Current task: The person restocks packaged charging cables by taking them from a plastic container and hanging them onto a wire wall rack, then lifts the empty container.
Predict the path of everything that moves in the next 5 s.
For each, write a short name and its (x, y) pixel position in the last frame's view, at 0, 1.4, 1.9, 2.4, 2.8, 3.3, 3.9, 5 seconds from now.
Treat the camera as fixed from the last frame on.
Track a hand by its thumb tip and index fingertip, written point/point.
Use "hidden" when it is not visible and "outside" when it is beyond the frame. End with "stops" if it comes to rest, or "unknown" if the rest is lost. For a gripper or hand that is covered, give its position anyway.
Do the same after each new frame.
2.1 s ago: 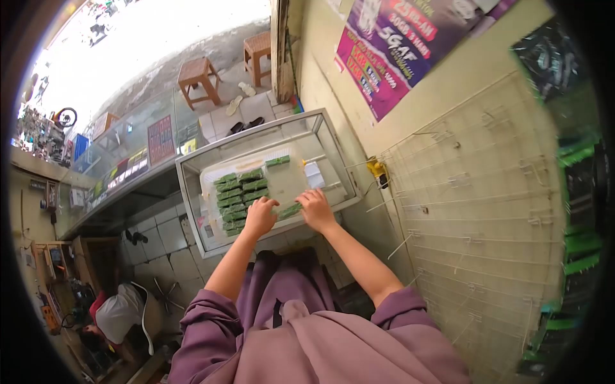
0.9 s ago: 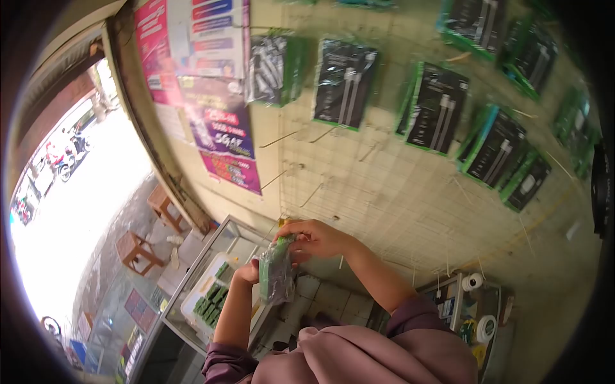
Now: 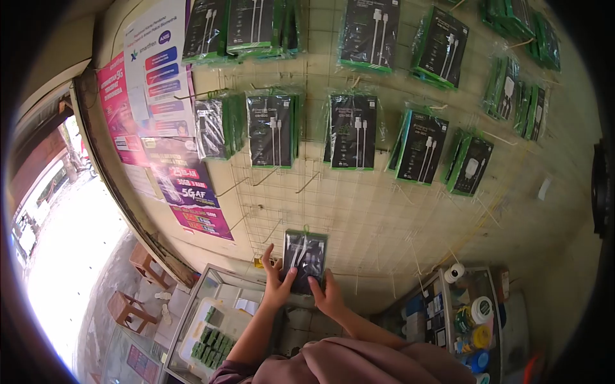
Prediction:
black and green cable package: (304, 261) (237, 218) (254, 204) stops
black and green cable package: (210, 315) (210, 315) (210, 315) (210, 315) (210, 315) (208, 315) (212, 308) (226, 227)
left hand: (296, 268)/(275, 247) (236, 236)/(220, 217) (253, 222)/(239, 206) (247, 256)/(244, 248) (223, 332)/(220, 328) (209, 322)/(203, 315) (205, 311)/(208, 313) (214, 228)/(200, 218)
right hand: (308, 281)/(312, 275) (240, 222)/(249, 233) (256, 210)/(265, 216) (254, 234)/(257, 227) (233, 315)/(230, 310) (210, 311)/(207, 309) (213, 302)/(203, 301) (230, 231)/(233, 218)

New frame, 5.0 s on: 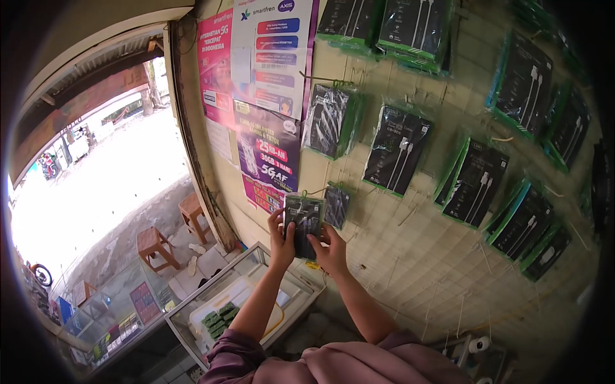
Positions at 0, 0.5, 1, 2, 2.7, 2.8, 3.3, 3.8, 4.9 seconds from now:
black and green cable package: (303, 226) (328, 213) (332, 203) (328, 200) (334, 194) (335, 194) (334, 187) (336, 194) (336, 194)
left hand: (292, 224)/(280, 209) (321, 218)/(314, 199) (322, 200)/(314, 188) (310, 195)/(315, 192) (313, 178)/(318, 176) (314, 177)/(319, 174) (321, 193)/(313, 181) (255, 307)/(253, 305) (248, 335)/(239, 332)
right hand: (309, 236)/(316, 223) (328, 221)/(337, 212) (334, 202)/(342, 186) (328, 188)/(323, 179) (333, 173)/(329, 168) (333, 173)/(329, 169) (328, 187)/(336, 168) (266, 303)/(261, 290) (259, 325)/(259, 313)

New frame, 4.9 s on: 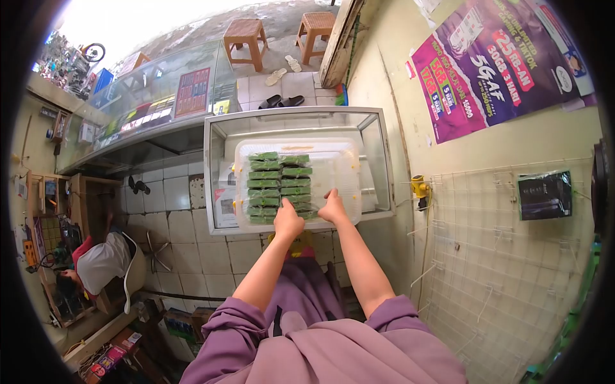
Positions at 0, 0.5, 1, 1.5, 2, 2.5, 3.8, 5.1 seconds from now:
black and green cable package: (306, 214) (326, 210) (451, 209) (511, 209) (537, 195) (540, 198) (545, 193) (545, 193)
black and green cable package: hidden hidden hidden hidden hidden hidden (298, 173) (482, 224)
left hand: (297, 218)/(288, 205) (316, 225)/(311, 209) (454, 270)/(485, 238) (537, 267)/(551, 224) (558, 234)/(564, 193) (552, 224)/(567, 193) (287, 195)/(284, 180) (456, 221)/(460, 192)
right hand: (318, 211)/(329, 196) (343, 225)/(345, 207) (490, 242)/(498, 249) (539, 279)/(555, 256) (566, 254)/(565, 244) (564, 240)/(568, 238) (316, 186)/(314, 171) (512, 238)/(565, 231)

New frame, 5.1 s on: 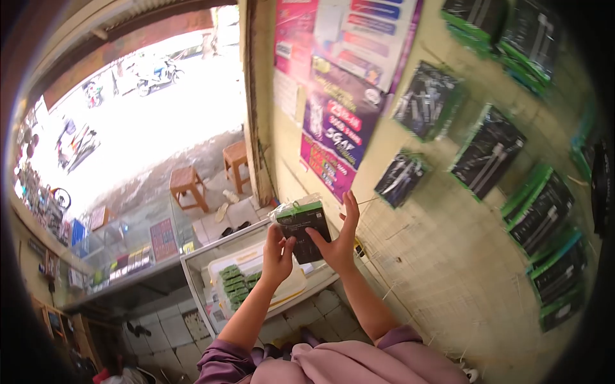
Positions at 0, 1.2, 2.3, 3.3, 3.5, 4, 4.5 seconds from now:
black and green cable package: (304, 231) (377, 189) (394, 190) (399, 179) stops
black and green cable package: hidden hidden hidden hidden (248, 271) (255, 273) (266, 252)
left hand: (292, 238)/(285, 226) (364, 199)/(355, 180) (381, 204)/(391, 176) (254, 275)/(249, 264) (245, 296)/(243, 289) (245, 280)/(247, 276) (280, 272)/(263, 253)
right hand: (314, 226)/(344, 198) (391, 187)/(403, 176) (409, 175)/(420, 158) (296, 255)/(296, 238) (269, 274)/(262, 266) (266, 272)/(261, 268) (267, 259)/(272, 255)

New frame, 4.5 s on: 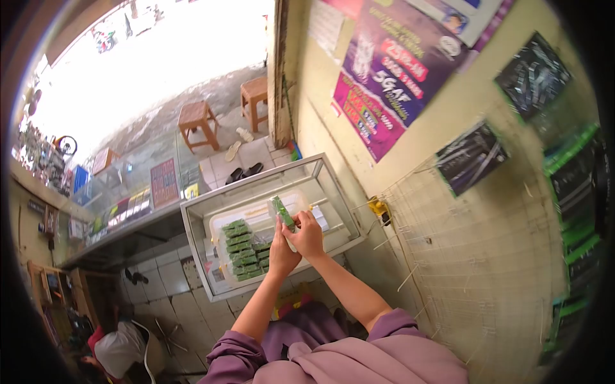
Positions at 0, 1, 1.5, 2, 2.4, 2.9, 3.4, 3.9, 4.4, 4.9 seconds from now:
black and green cable package: (284, 216) (485, 243) (489, 223) (495, 205) (495, 199) stops
black and green cable package: (266, 244) (266, 244) (266, 244) (266, 244) (266, 244) (266, 244) (268, 243) (261, 232) (326, 222) (459, 253)
left hand: (301, 243)/(282, 217) (491, 245)/(506, 202) (497, 226)/(511, 192) (492, 225)/(505, 203) (394, 250)/(399, 235) (254, 258)/(253, 252) (257, 247)/(258, 245) (267, 242)/(244, 226) (321, 243)/(313, 232) (468, 251)/(468, 224)
right hand: (286, 226)/(293, 221) (506, 262)/(506, 251) (508, 238)/(507, 231) (503, 218)/(515, 217) (428, 250)/(456, 229) (276, 243)/(274, 232) (276, 239)/(273, 236) (270, 229)/(274, 229) (334, 237)/(345, 224) (473, 274)/(489, 252)

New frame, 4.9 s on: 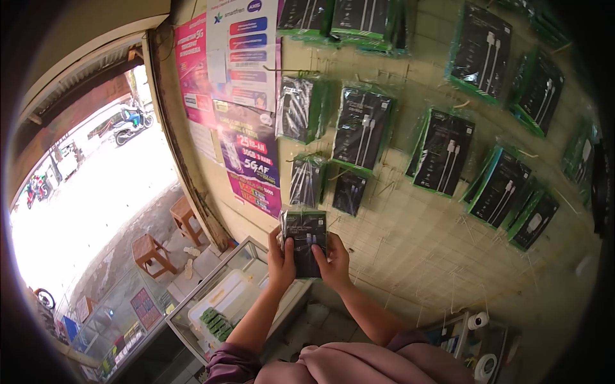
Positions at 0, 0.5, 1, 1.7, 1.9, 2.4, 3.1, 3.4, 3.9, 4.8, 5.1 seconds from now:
black and green cable package: (305, 243) (316, 227) (321, 216) (344, 196) stops
black and green cable package: hidden hidden hidden hidden hidden hidden (238, 318) (230, 313) (242, 283) (321, 240) (323, 220)
left hand: (287, 238)/(281, 226) (309, 235)/(305, 235) (319, 228)/(310, 225) (338, 222)/(334, 208) (330, 227)/(327, 215) (234, 308)/(230, 301) (237, 326)/(232, 323) (237, 321)/(226, 315) (239, 285)/(241, 284) (292, 242)/(312, 238) (308, 238)/(313, 228)
right hand: (312, 248)/(318, 230) (322, 228)/(332, 215) (327, 215)/(334, 215) (344, 200)/(355, 182) (340, 212)/(353, 193) (248, 294)/(241, 287) (242, 317)/(238, 312) (237, 310)/(232, 304) (241, 268)/(241, 263) (323, 229)/(325, 218) (325, 210)/(331, 204)

